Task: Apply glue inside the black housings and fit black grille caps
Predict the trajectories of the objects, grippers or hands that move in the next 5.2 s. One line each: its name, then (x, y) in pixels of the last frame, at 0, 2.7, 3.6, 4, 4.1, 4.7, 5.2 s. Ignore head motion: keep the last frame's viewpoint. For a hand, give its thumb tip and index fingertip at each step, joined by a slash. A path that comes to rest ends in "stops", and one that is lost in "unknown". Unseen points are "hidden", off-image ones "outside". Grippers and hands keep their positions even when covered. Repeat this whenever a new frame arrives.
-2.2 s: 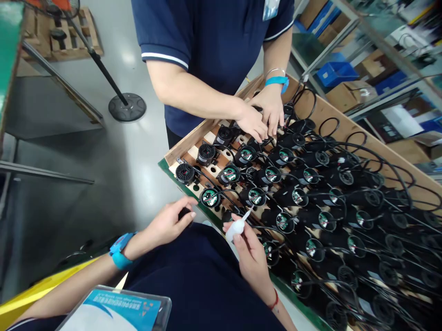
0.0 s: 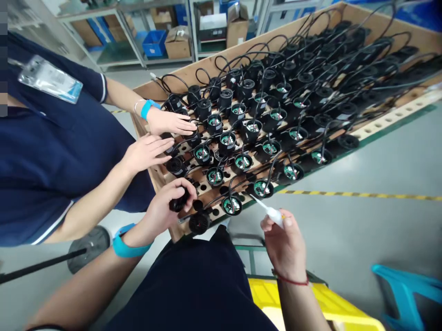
white glue bottle: (275, 215) (213, 154) (211, 152) (211, 152) stops
left hand: (186, 193)/(193, 195) (210, 139)/(211, 142) (206, 138)/(212, 144) stops
right hand: (288, 217)/(279, 213) (210, 152)/(212, 154) (206, 148)/(211, 151) (206, 148)/(211, 152) (206, 147)/(211, 152) (207, 147)/(212, 152) (206, 151)/(210, 157)

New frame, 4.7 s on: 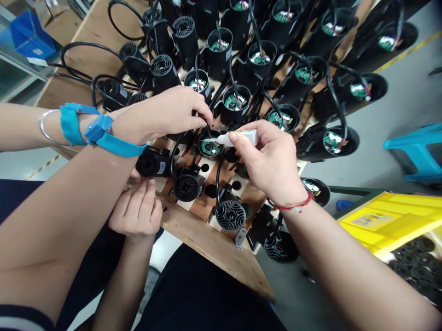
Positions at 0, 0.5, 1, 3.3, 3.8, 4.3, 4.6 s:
white glue bottle: (240, 139) (241, 145) (244, 138) (242, 154) (339, 176) outside (425, 95)
left hand: (209, 121)/(217, 126) (205, 122)/(212, 126) (207, 123)/(215, 127) (155, 215)/(146, 243) (161, 207)/(180, 195) unknown
right hand: (228, 134)/(233, 138) (230, 142)/(235, 147) (233, 138)/(237, 138) (230, 157)/(238, 150) (364, 172)/(337, 182) outside outside/(426, 91)

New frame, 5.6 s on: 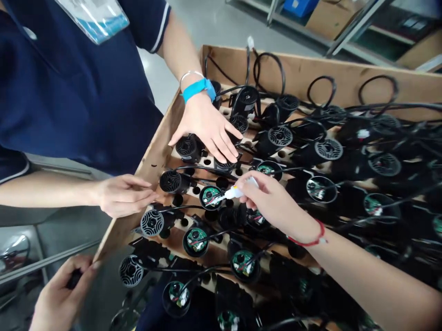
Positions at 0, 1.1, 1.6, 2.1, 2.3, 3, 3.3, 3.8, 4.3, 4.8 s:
white glue bottle: (242, 188) (237, 187) (252, 181) (312, 222) (319, 273) outside outside outside outside outside
black round grille cap: (73, 278) hidden hidden hidden outside outside outside outside outside outside
right hand: (236, 182)/(237, 189) (231, 188)/(235, 192) (247, 177)/(247, 184) (315, 213)/(312, 224) (327, 261)/(323, 274) outside outside outside outside outside

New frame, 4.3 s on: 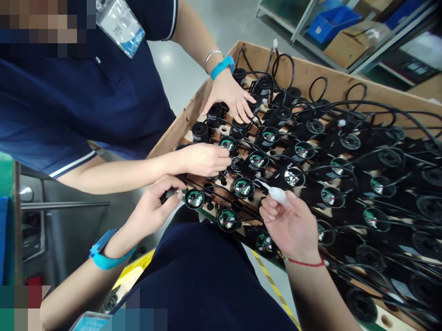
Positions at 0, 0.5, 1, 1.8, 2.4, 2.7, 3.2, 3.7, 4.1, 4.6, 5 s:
white glue bottle: (277, 195) (305, 221) (250, 224) (204, 197) (212, 184) stops
black round grille cap: (168, 194) (144, 197) (121, 162) (134, 149) (134, 152) stops
left hand: (182, 193)/(187, 188) (157, 196)/(164, 197) (132, 163)/(141, 167) (140, 156)/(147, 156) (139, 158)/(144, 159) (139, 159)/(145, 159) stops
right hand: (288, 191)/(278, 194) (314, 222)/(300, 220) (256, 232)/(249, 220) (200, 194)/(207, 196) (209, 179)/(213, 183) stops

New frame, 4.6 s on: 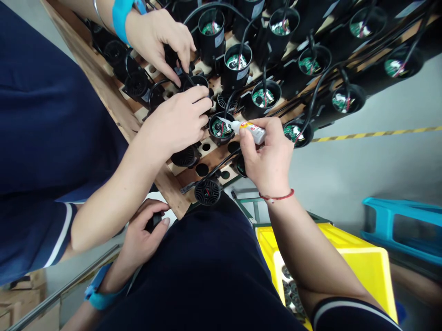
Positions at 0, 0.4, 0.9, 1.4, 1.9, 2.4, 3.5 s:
white glue bottle: (249, 131) (250, 130) (249, 130) (249, 129) (247, 135) (251, 133) (308, 130)
left hand: (166, 216)/(169, 210) (166, 215)/(169, 209) (167, 216)/(168, 209) (167, 215)/(169, 209) (167, 214)/(169, 209) (167, 216)/(168, 210) (233, 117)/(233, 121)
right hand: (244, 129)/(247, 130) (245, 128)/(248, 130) (244, 128)/(247, 128) (244, 128)/(246, 129) (239, 133)/(242, 134) (244, 133)/(248, 132) (328, 130)/(319, 133)

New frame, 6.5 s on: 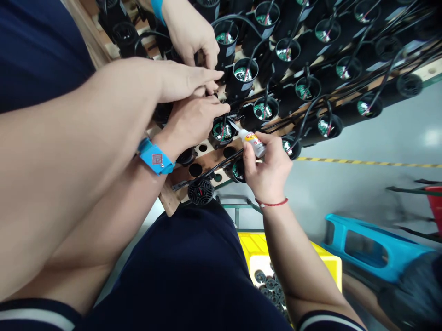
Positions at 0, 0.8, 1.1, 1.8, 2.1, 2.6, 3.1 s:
white glue bottle: (252, 142) (289, 131) (288, 79) (247, 88) (245, 91) (243, 91) (253, 73)
left hand: (215, 118)/(230, 116) (210, 146)/(230, 116) (205, 196)/(223, 161) (216, 197)/(214, 178) (215, 196)/(214, 180) (214, 197)/(212, 183) (220, 202)/(218, 184)
right hand: (245, 146)/(251, 137) (292, 127)/(288, 128) (282, 81)/(277, 83) (245, 94)/(246, 93) (245, 94)/(245, 95) (241, 94)/(243, 96) (251, 77)/(249, 80)

